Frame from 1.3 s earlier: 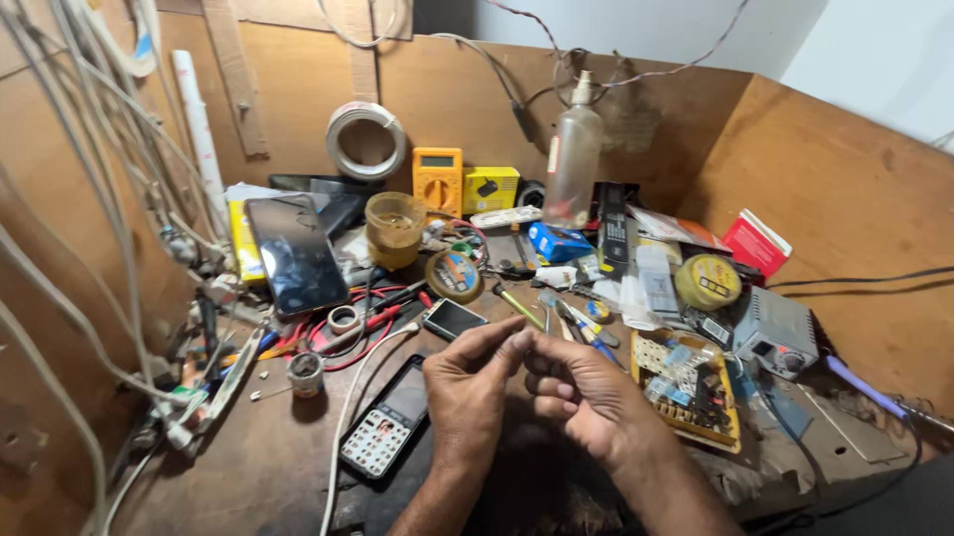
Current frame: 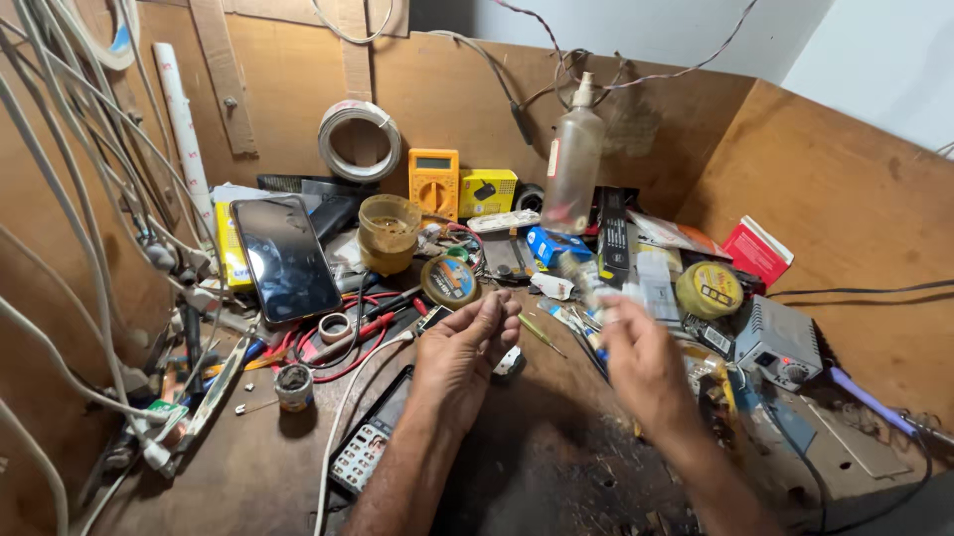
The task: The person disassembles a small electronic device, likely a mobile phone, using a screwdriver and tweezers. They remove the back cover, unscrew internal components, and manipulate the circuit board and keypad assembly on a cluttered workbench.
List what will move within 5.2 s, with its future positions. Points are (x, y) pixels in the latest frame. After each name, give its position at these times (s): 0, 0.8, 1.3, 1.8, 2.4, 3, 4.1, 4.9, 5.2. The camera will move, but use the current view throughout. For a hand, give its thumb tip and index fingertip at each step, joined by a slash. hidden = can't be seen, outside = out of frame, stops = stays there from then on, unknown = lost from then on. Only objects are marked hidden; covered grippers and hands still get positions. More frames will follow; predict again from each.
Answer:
tiny phone component: (502, 296) (550, 279) (562, 280) (555, 290) (568, 294) (572, 287) (547, 289) (560, 293) (567, 291)
small toothbrush-style cleaning brush: (595, 292) (586, 307) (622, 331) (582, 319) (627, 338) (623, 338) (578, 330) (591, 327) (593, 326)
left hand: (491, 301)/(507, 297) (558, 277)/(566, 290) (552, 280)/(566, 278) (553, 293)/(562, 293) (556, 295)/(567, 294) (561, 287)/(572, 291) (545, 292)/(552, 287) (550, 288)/(564, 289) (558, 291)/(565, 288)
right hand: (611, 314)/(598, 303) (596, 323)/(591, 287) (627, 360)/(627, 330) (594, 344)/(593, 309) (631, 355)/(632, 322) (629, 365)/(632, 337) (600, 362)/(599, 337) (600, 351)/(599, 326) (598, 349)/(598, 326)

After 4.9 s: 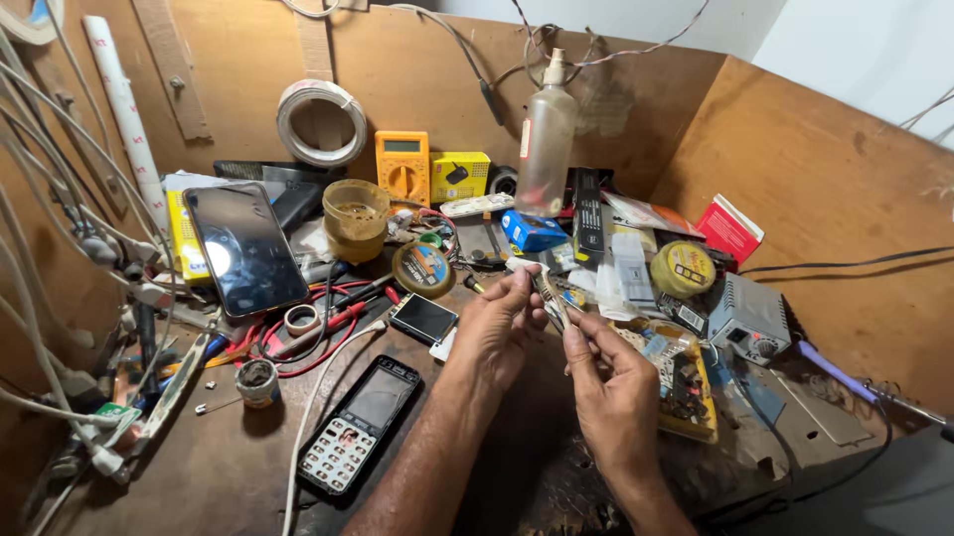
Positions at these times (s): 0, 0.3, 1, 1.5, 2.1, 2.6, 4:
tiny phone component: (531, 275) (537, 273) (530, 270) (534, 268) (517, 260) (520, 266) (526, 264)
small toothbrush-style cleaning brush: (559, 308) (561, 307) (551, 295) (548, 282) (544, 290) (538, 285) (572, 307)
right hand: (568, 332)/(567, 307) (566, 329)/(566, 307) (561, 314)/(562, 286) (553, 312)/(552, 280) (551, 309)/(547, 278) (543, 310)/(541, 285) (575, 332)/(576, 298)

